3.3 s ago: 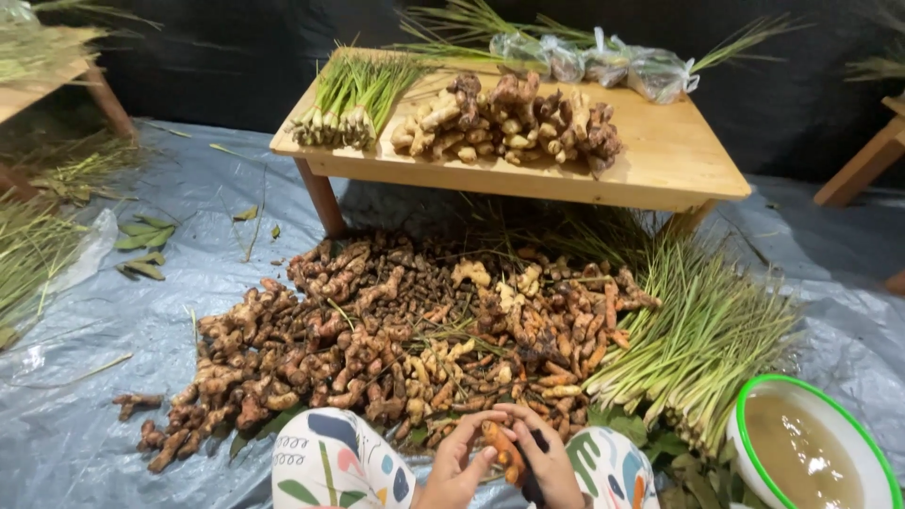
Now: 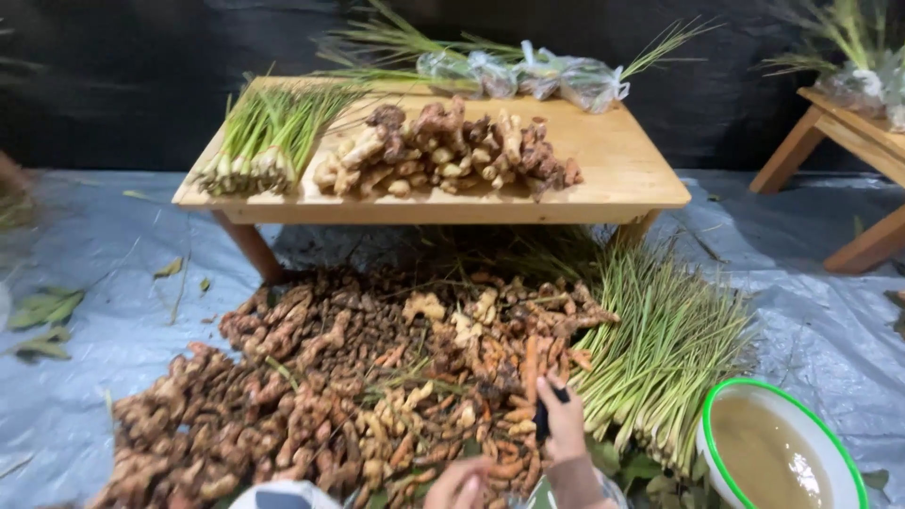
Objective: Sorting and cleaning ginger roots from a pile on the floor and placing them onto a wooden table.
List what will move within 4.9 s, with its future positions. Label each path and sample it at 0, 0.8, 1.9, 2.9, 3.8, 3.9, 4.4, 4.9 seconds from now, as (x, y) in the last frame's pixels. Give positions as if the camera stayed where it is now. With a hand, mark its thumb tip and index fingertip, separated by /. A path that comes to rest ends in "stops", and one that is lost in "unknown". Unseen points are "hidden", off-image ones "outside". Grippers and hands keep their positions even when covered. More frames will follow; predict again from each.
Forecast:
black cleaning cloth: (547, 411) outside outside outside outside outside outside outside
long orange root with side knob: (532, 365) outside outside outside outside outside outside outside
left hand: (476, 475)/(487, 453) outside outside outside outside outside outside outside
right hand: (540, 382)/(542, 371) outside/(490, 496) outside/(481, 497) outside/(476, 492) outside/(514, 493) outside (559, 505)/(535, 490) (531, 502)/(510, 494)

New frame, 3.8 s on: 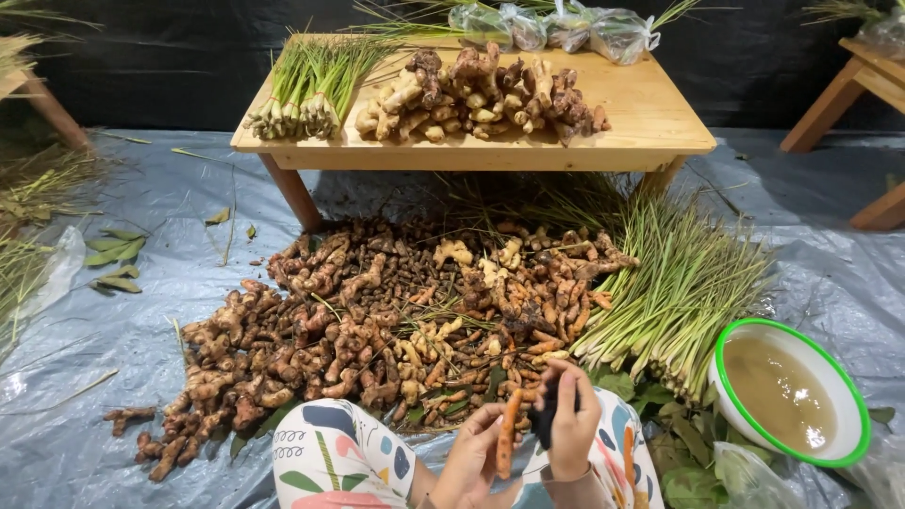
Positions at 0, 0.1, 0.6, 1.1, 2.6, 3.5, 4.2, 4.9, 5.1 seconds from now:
black cleaning cloth: (550, 407) (518, 425) (554, 413) (535, 420) (541, 407) (535, 427) (508, 429) (493, 452) (489, 436)
long orange root with side knob: (508, 431) (506, 450) (515, 430) (498, 420) (497, 410) (510, 445) (501, 421) (488, 404) (485, 388)
left hand: (506, 422)/(511, 410) (508, 423)/(511, 416) (517, 437)/(520, 415) (500, 425)/(500, 411) (485, 413)/(483, 404) (514, 439)/(526, 434) (493, 431)/(499, 411) (478, 414)/(479, 388) (481, 414)/(487, 386)
right hand: (554, 376)/(542, 365) (528, 387)/(517, 373) (580, 373)/(559, 364) (556, 372)/(538, 369) (558, 378)/(534, 359) (528, 390)/(527, 408) (521, 392)/(493, 388) (503, 401)/(480, 392) (492, 404)/(490, 384)

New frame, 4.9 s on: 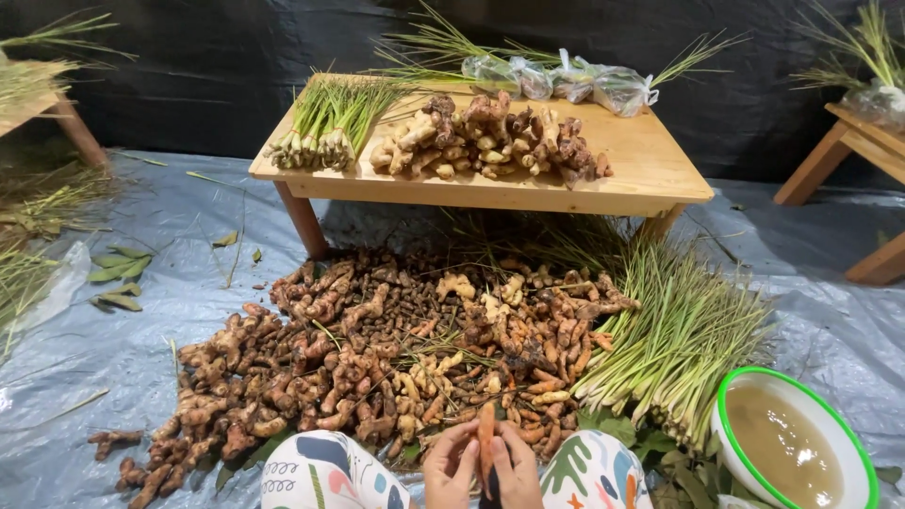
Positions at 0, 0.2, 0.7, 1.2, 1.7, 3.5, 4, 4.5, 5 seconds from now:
black cleaning cloth: (491, 488) (487, 470) (478, 425) (494, 456) hidden hidden hidden (545, 401) (556, 392)
long orange root with side knob: (486, 438) (485, 422) (467, 428) (487, 495) (463, 436) (599, 199) (609, 130) (588, 153) (588, 153)
left hand: (476, 448)/(478, 421) (479, 448)/(486, 419) (470, 450)/(476, 428) (485, 470)/(496, 465) (463, 454)/(466, 433) (592, 221)/(593, 200) (604, 148)/(607, 133) (613, 231)/(625, 216) (454, 459)/(452, 442)
right hand: (502, 435)/(479, 425) (492, 438)/(490, 417) (478, 438)/(470, 406) (495, 440)/(487, 429) (463, 449)/(467, 425) unknown

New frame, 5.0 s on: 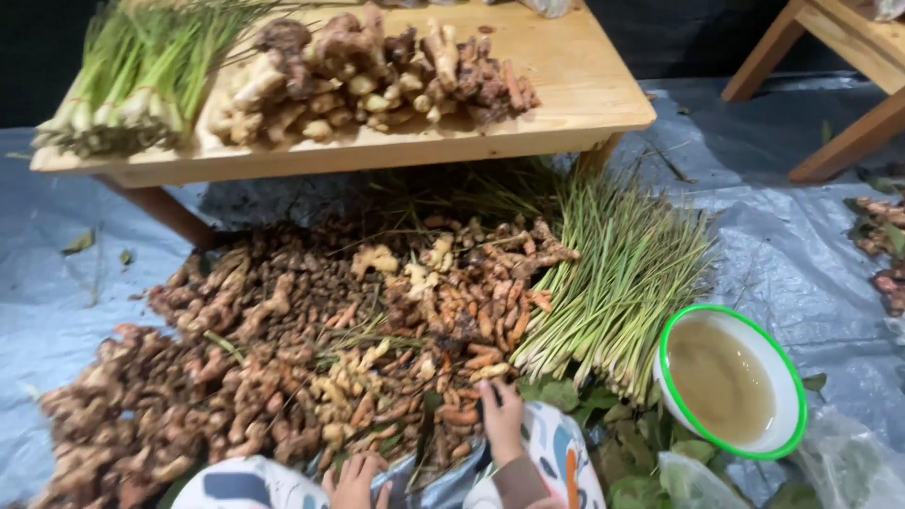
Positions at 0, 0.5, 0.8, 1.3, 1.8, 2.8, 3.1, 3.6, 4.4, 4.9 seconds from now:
black cleaning cloth: (493, 396) (492, 403) (488, 405) (437, 491) outside outside (419, 499) outside (481, 489) (434, 468)
thick orange finger root: hidden hidden (478, 360) (411, 447) (377, 476) outside outside outside outside outside
left hand: (388, 486)/(384, 468) outside/(364, 508) outside (330, 493)/(369, 467) outside/(362, 490) outside outside outside (284, 495)/(296, 497) (371, 500)/(364, 498)
right hand: (483, 385)/(478, 384) (493, 359)/(517, 358) (484, 370)/(499, 365) (437, 454)/(433, 437) outside/(398, 502) outside (413, 478)/(406, 468) outside (478, 455)/(481, 455) (427, 449)/(427, 441)

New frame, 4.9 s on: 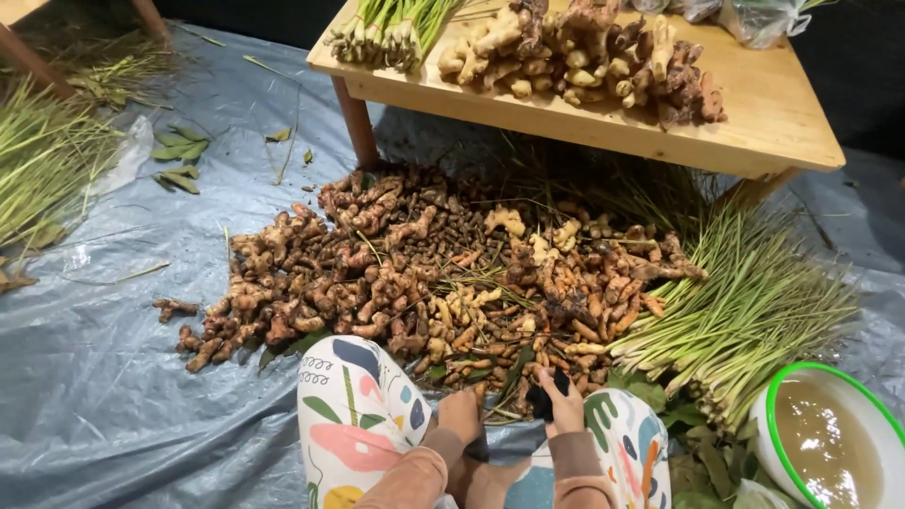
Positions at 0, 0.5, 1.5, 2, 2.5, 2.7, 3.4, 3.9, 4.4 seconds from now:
black cleaning cloth: (547, 394) (543, 387) (592, 393) (590, 385) (578, 407) (546, 397) (553, 397) (563, 380) (564, 392)
thick orange finger root: (501, 401) (524, 397) (542, 389) (539, 396) (505, 373) (524, 410) (527, 404) (535, 415) (535, 409)
left hand: (476, 407)/(469, 403) (531, 406)/(544, 400) (529, 414)/(533, 398) (517, 414)/(526, 402) (509, 393)/(518, 381) (527, 423)/(540, 424) (530, 427)/(540, 405) (531, 422)/(543, 400) (539, 422)/(537, 416)
right hand: (546, 375)/(545, 372) (533, 373)/(535, 353) (589, 368)/(590, 356) (579, 365)/(575, 352) (566, 382)/(570, 377) (531, 382)/(529, 365) (540, 384)/(540, 369) (553, 373)/(558, 346) (547, 380)/(543, 353)

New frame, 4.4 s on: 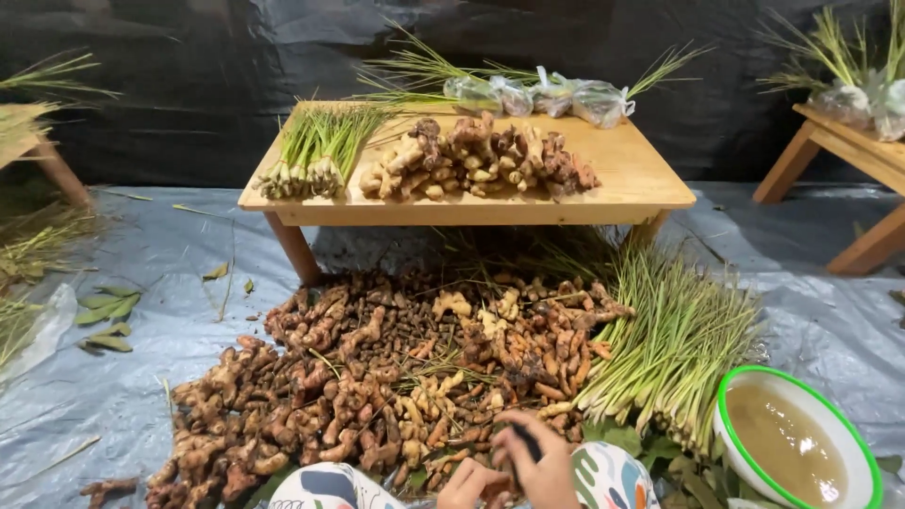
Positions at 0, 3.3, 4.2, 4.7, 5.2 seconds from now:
black cleaning cloth: (523, 450) (529, 428) (583, 394) (587, 377) (590, 359)
thick orange finger root: (502, 474) (579, 169) stops
left hand: (510, 487)/(508, 481) (639, 209)/(631, 211) outside unknown
right hand: (506, 442)/(498, 417) (520, 415)/(520, 423) (577, 381)/(576, 386) (594, 341)/(602, 337) (583, 351)/(592, 347)

